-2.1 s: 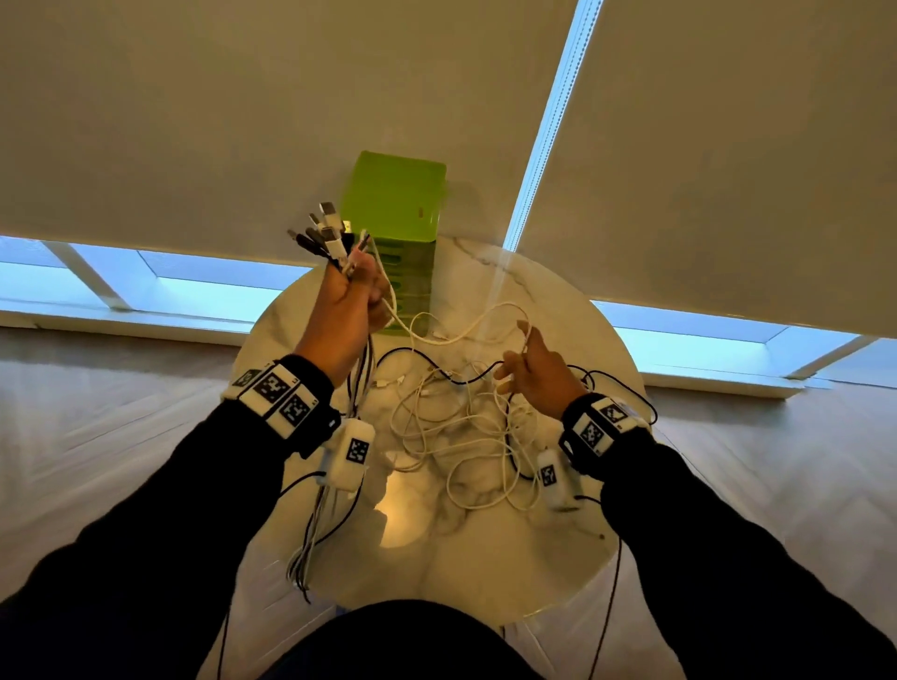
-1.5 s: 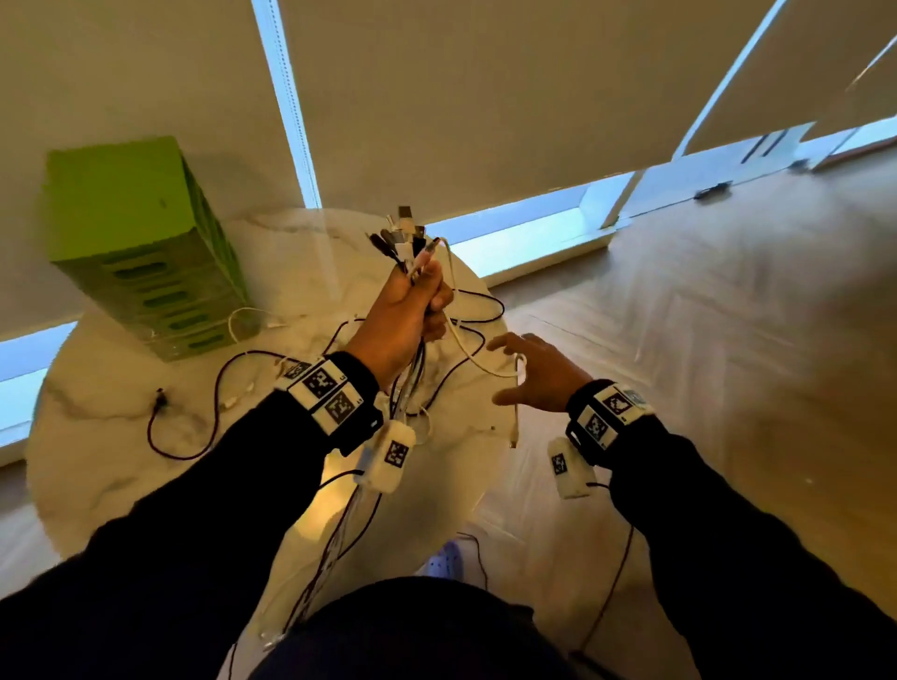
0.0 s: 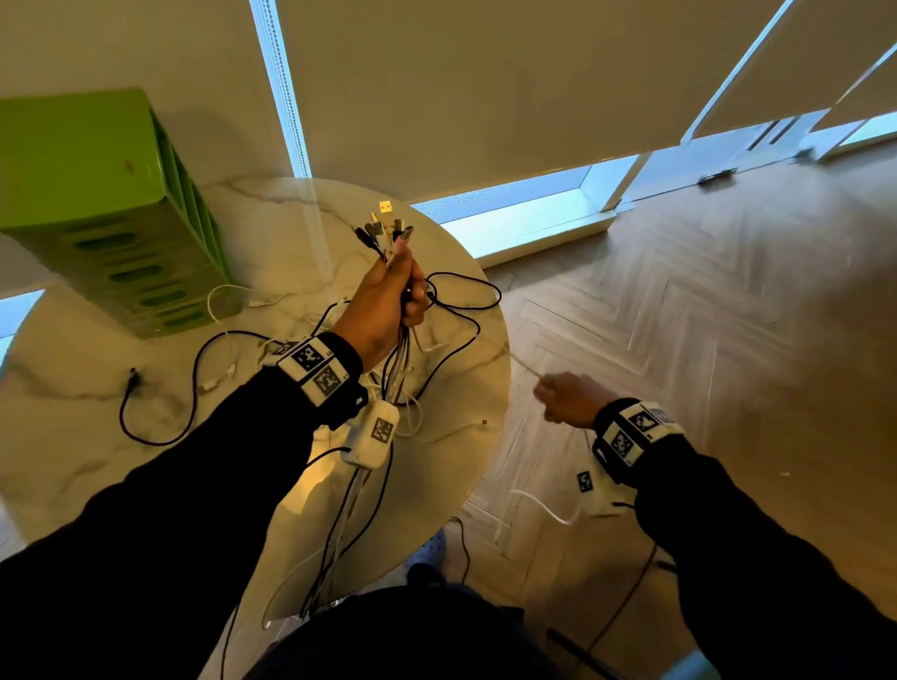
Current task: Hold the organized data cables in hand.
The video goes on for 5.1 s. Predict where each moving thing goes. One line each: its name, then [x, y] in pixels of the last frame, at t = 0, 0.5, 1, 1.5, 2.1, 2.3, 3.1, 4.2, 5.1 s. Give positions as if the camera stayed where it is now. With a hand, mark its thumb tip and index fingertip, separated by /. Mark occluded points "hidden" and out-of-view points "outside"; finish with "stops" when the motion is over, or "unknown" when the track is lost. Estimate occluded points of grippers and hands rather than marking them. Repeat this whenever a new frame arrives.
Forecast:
bundle of data cables: [392, 255] [425, 294] [358, 269] [339, 256] [44, 314] outside [32, 399] [89, 377] [64, 385]
white data cable: hidden hidden hidden hidden [240, 393] [240, 393] [199, 381] [123, 395] [100, 413]
left hand: [401, 245]/[416, 279] [439, 265]/[446, 303] [340, 209]/[343, 232] [367, 242]/[346, 262] [43, 253]/[26, 321] outside [62, 371]/[48, 409] [120, 355]/[135, 389] [75, 366]/[129, 397]
right hand: [531, 390]/[541, 392] [382, 405]/[377, 413] [479, 375]/[497, 378] [411, 468]/[414, 434] [267, 445]/[298, 456] [271, 450]/[283, 440] [235, 393]/[216, 376] [152, 393]/[164, 394] [142, 406]/[184, 418]

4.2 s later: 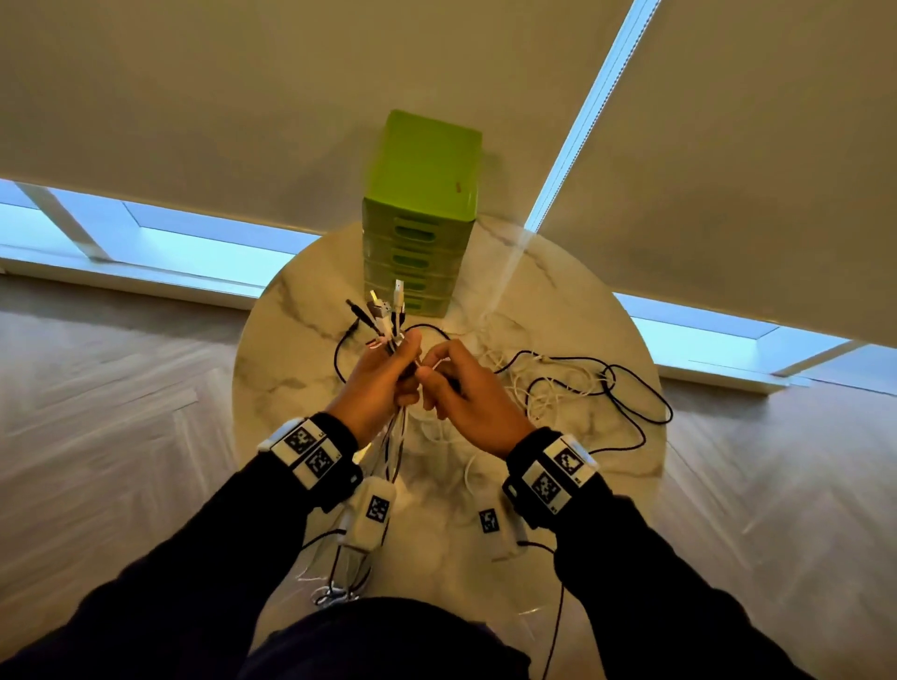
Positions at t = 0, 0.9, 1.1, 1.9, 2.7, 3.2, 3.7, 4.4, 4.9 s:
bundle of data cables: [391, 336] [382, 336] [343, 315] [356, 325] [238, 257] [18, 328] outside outside outside
white data cable: [425, 367] [416, 376] [413, 395] [392, 345] [425, 370] [201, 385] outside [15, 429] hidden
left hand: [418, 330]/[413, 360] [395, 326]/[413, 366] [352, 296]/[381, 335] [365, 312]/[404, 342] [256, 236]/[278, 276] [20, 295]/[69, 322] outside outside outside/[45, 401]
right hand: [423, 370]/[425, 374] [424, 380]/[431, 401] [430, 403]/[446, 454] [394, 353]/[384, 356] [459, 328]/[454, 354] [172, 342]/[172, 376] [233, 478]/[216, 433] [80, 428]/[89, 447] [81, 497]/[97, 413]

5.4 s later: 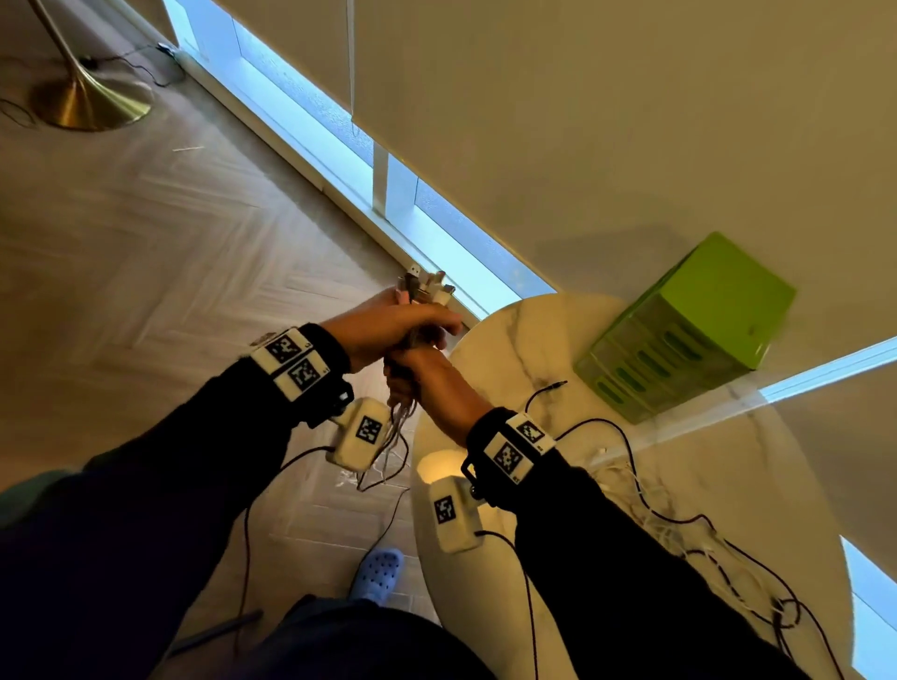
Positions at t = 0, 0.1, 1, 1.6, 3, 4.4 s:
bundle of data cables: [423, 311] [438, 317] [543, 333] [594, 399] [585, 401] [614, 416]
white data cable: hidden hidden hidden hidden [614, 447] [663, 434]
left hand: [461, 322]/[454, 334] [478, 330]/[468, 337] [465, 459]/[466, 433] [611, 392]/[612, 437] [593, 408]/[582, 428] [651, 427]/[654, 465]
right hand: [392, 355]/[391, 373] [414, 351]/[408, 369] [527, 346]/[550, 363] [559, 441]/[561, 441] [577, 465]/[592, 457] [622, 450]/[621, 453]

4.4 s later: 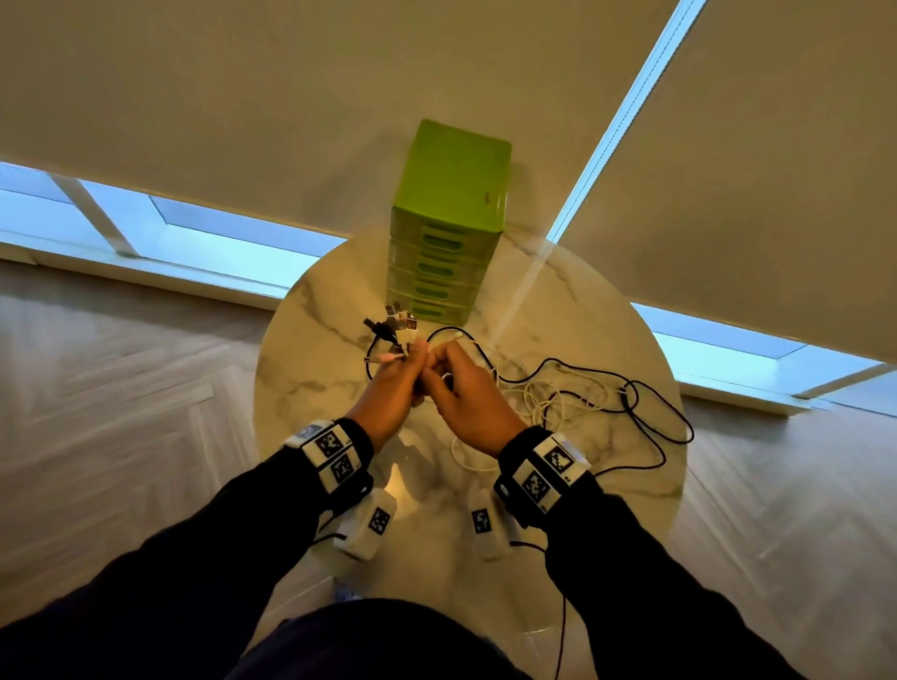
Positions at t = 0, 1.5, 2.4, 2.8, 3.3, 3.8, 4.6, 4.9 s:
bundle of data cables: [399, 344] [271, 233] [359, 280] [284, 239] [161, 279] outside outside outside
white data cable: [446, 334] [398, 386] [430, 349] [426, 346] [238, 328] [54, 374] [53, 429] [65, 393]
left hand: [429, 335]/[458, 363] [271, 202]/[293, 232] [384, 278]/[382, 307] [312, 234]/[310, 265] [208, 255]/[215, 307] outside outside outside
right hand: [421, 369]/[425, 371] [442, 434]/[447, 465] [441, 369]/[453, 391] [474, 380]/[480, 398] [281, 384]/[271, 360] [120, 407]/[93, 407] [73, 497]/[58, 428] [72, 456]/[84, 453]

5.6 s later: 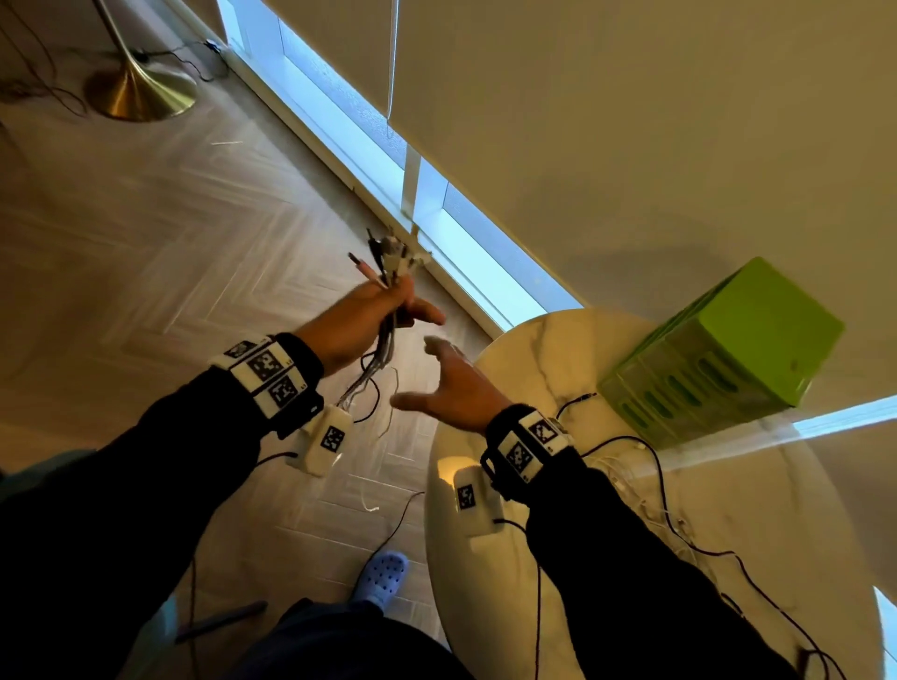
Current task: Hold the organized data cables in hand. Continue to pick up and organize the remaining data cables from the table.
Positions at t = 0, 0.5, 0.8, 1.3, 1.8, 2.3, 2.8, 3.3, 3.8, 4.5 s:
bundle of data cables: [391, 287] [452, 290] [487, 298] [558, 320] [623, 370] [584, 369] [501, 366] [515, 364] [570, 389] [568, 237]
white data cable: hidden hidden hidden [528, 462] [529, 463] [530, 464] [531, 464] [589, 404] [593, 436] [627, 451]
left hand: [410, 275]/[437, 313] [503, 291]/[504, 267] [527, 318]/[517, 292] [461, 357]/[448, 366] [537, 402]/[551, 396] [622, 348]/[609, 396] [524, 375]/[509, 389] [531, 385]/[530, 382] [589, 393]/[582, 421] [592, 240]/[572, 265]
right hand: [387, 399]/[424, 342] [429, 340]/[434, 348] [461, 333]/[437, 343] [550, 338]/[536, 332] [610, 386]/[624, 404] [528, 443]/[524, 447] [528, 495]/[537, 478] [591, 414]/[578, 411] [590, 441]/[580, 441] [616, 494]/[613, 525]

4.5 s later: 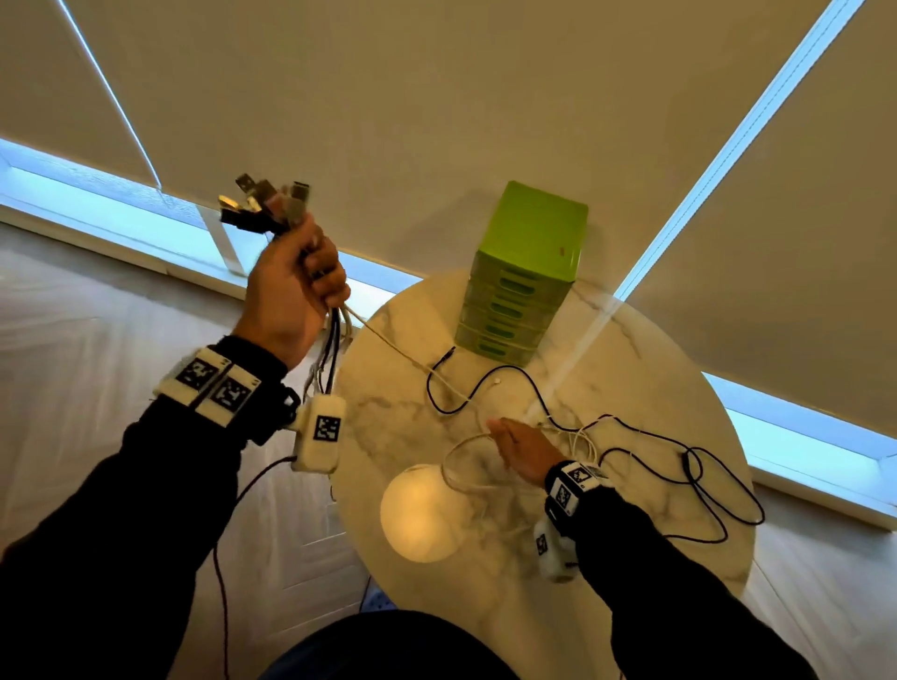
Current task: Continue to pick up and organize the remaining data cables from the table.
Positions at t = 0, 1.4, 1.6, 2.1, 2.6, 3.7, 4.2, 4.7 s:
bundle of data cables: [287, 231] [397, 302] [418, 328] [365, 293] [366, 290] [121, 356] [151, 354] [174, 344]
white data cable: [442, 381] [490, 337] [452, 331] [456, 369] [447, 370] [192, 447] [215, 388] [233, 398]
left hand: [314, 226]/[303, 254] [417, 303]/[418, 325] [437, 332]/[446, 347] [392, 297]/[394, 304] [390, 295]/[399, 284] [134, 334]/[150, 347] [161, 324]/[187, 344] [184, 317]/[207, 333]
right hand: [486, 420]/[494, 446] [508, 338]/[508, 358] [451, 343]/[446, 358] [466, 397]/[479, 417] [468, 385]/[458, 349] [331, 487]/[344, 472] [228, 405]/[232, 402] [244, 406]/[258, 369]

